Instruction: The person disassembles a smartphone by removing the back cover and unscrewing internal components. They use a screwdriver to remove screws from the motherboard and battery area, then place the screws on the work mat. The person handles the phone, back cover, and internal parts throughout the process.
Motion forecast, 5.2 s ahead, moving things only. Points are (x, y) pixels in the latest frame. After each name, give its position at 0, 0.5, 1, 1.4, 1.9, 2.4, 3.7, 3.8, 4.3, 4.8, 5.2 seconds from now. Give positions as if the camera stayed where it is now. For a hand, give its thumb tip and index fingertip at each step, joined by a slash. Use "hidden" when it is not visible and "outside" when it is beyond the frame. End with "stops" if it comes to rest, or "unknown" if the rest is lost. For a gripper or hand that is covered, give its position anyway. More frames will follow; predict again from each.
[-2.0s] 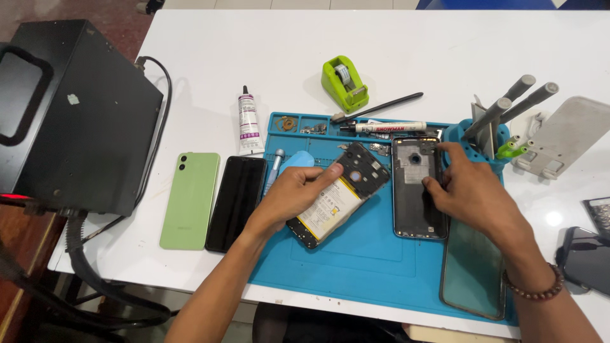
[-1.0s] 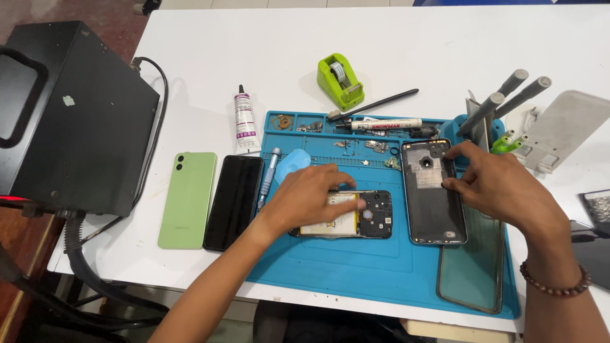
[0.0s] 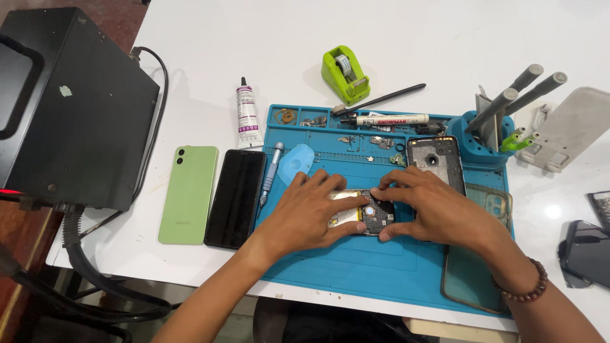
opened smartphone with exposed battery: (343, 212) (342, 213) (337, 219) (327, 222) stops
blue-grey precision screwdriver: (272, 172) (272, 172) (276, 165) (303, 121) (348, 107) (340, 110) (348, 147) (345, 153) (318, 157) (317, 152) (320, 153)
left hand: (362, 233)/(365, 204) (284, 173)/(274, 157) (273, 172)/(268, 170) (310, 126)/(283, 81) (350, 112)/(334, 78) (342, 113)/(318, 76) (371, 165)/(360, 108) (365, 171)/(357, 114) (341, 170)/(317, 117) (333, 166)/(296, 115) (338, 168)/(302, 117)
right hand: (380, 243)/(373, 195) (376, 249)/(374, 194) (372, 254)/(368, 199) (363, 259)/(359, 203) (375, 206)/(382, 185) (385, 185)/(390, 166) (379, 184)/(376, 177) (374, 192)/(370, 184) (368, 195)/(362, 186) (380, 197)/(376, 171) (377, 198)/(377, 176)

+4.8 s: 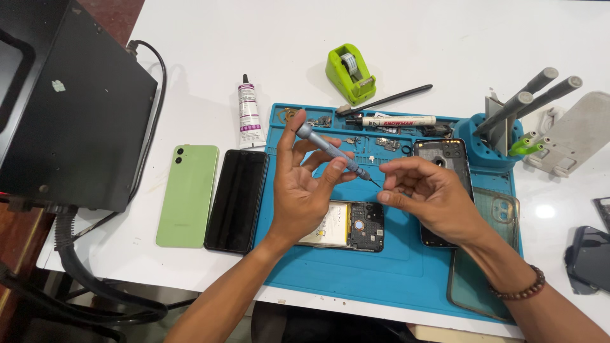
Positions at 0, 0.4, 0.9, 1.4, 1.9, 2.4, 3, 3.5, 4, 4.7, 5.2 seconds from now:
blue-grey precision screwdriver: (335, 153) (339, 155) (342, 158) (356, 174) (357, 179) (343, 164) (353, 170) (356, 178) (360, 185) stops
left hand: (341, 167)/(303, 114) (346, 169)/(310, 116) (348, 175)/(317, 120) (358, 195)/(364, 145) (356, 196)/(369, 154) (351, 184)/(336, 127) (358, 191)/(353, 142) (355, 197)/(366, 153) (354, 203)/(374, 163) (361, 203)/(378, 162) (362, 210)/(376, 165)
right hand: (387, 199)/(383, 173) (384, 201)/(384, 177) (382, 197)/(387, 179) (371, 212)/(364, 188) (369, 211)/(364, 188) (369, 201)/(372, 181) (366, 204)/(374, 184) (366, 209)/(365, 188) (367, 211)/(368, 185) (365, 260)/(366, 208) (366, 260)/(365, 209)

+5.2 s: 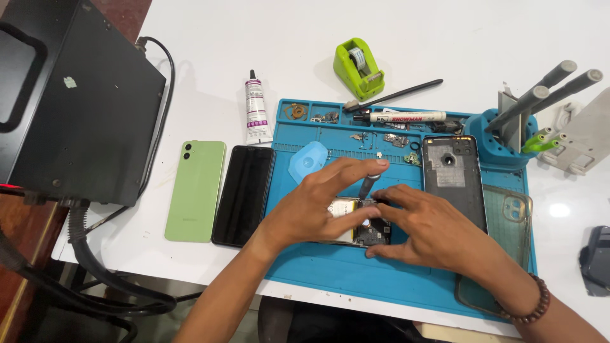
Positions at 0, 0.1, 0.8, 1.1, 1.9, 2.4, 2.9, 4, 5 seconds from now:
opened smartphone with exposed battery: (339, 221) (340, 220) (350, 214) (351, 216) (346, 203) stops
blue-grey precision screwdriver: (368, 186) (368, 182) (311, 127) (302, 125) (307, 112) (317, 115) (349, 137) (379, 163) (383, 183)
left hand: (368, 206)/(382, 161) (371, 205)/(385, 159) (325, 163)/(301, 140) (312, 168)/(295, 142) (306, 119)/(319, 118) (324, 122)/(322, 102) (361, 151)/(322, 93) (379, 186)/(390, 135) (379, 207)/(402, 166)
right hand: (372, 257)/(371, 206) (372, 257)/(372, 209) (384, 241)/(380, 193) (386, 243)/(380, 195) (383, 151)/(387, 145) (377, 146)/(389, 141) (397, 191)/(401, 171) (384, 200)/(387, 179) (385, 245)/(394, 175)

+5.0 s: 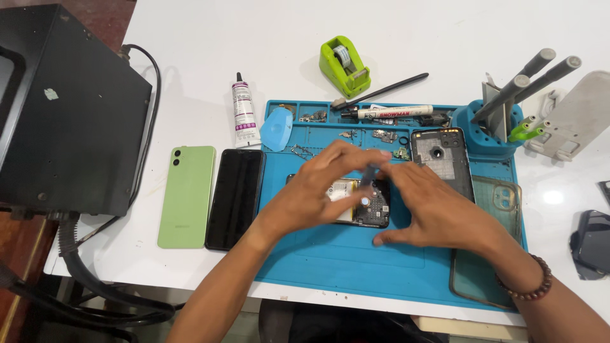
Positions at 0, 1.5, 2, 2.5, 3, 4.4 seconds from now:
blue-grey precision screwdriver: (369, 177) (358, 166) (358, 165) (344, 138) (349, 140) (382, 165)
left hand: (367, 201)/(386, 160) (364, 191)/(373, 143) (364, 186)/(370, 133) (360, 157)/(315, 97) (364, 160)/(324, 103) (378, 189)/(393, 136)
right hand: (376, 240)/(383, 169) (371, 148)/(366, 137) (373, 146)/(378, 135) (396, 184)/(395, 162) (395, 179)/(396, 159) (397, 194)/(388, 173)

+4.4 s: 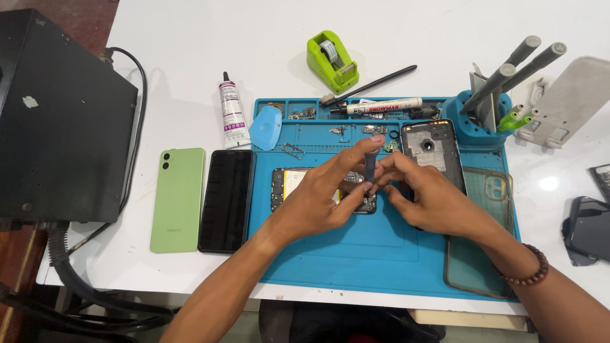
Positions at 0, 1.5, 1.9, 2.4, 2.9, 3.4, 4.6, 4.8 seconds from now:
blue-grey precision screwdriver: (371, 165) (376, 175) (377, 178) (379, 180) (383, 180) (379, 177) (329, 108) (328, 108)
left hand: (368, 189)/(380, 136) (374, 194)/(391, 147) (377, 197)/(397, 146) (375, 199)/(396, 153) (381, 203)/(402, 154) (380, 196)/(400, 150) (337, 121)/(320, 86) (338, 122)/(318, 85)
right hand: (388, 193)/(379, 171) (402, 223)/(369, 209) (398, 228)/(372, 213) (402, 176)/(415, 137) (404, 167)/(413, 144) (403, 162)/(411, 151) (391, 172)/(396, 160) (392, 172)/(397, 159)

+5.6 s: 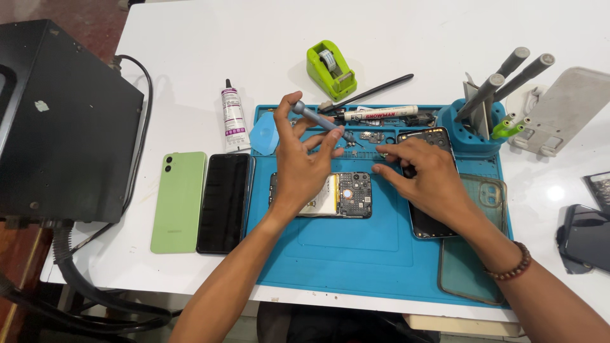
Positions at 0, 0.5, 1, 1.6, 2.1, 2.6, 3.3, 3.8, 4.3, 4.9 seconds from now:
blue-grey precision screwdriver: (324, 122) (321, 125) (321, 129) (326, 132) (329, 137) (332, 139) (336, 158) (331, 174) (335, 184) (334, 186)
left hand: (335, 133)/(300, 93) (335, 135)/(296, 95) (332, 140)/(294, 97) (340, 147)/(297, 101) (348, 158)/(304, 107) (348, 157)/(306, 106) (344, 185)/(334, 126) (334, 199)/(334, 146) (334, 209)/(343, 162) (341, 208)/(345, 161)
right hand: (377, 172)/(379, 150) (371, 167)/(372, 160) (383, 169)/(371, 146) (381, 169)/(383, 139) (387, 161)/(388, 141) (386, 164)/(386, 144) (361, 201)/(359, 178) (358, 209)/(351, 186) (359, 207)/(353, 184) (393, 161)/(390, 151)

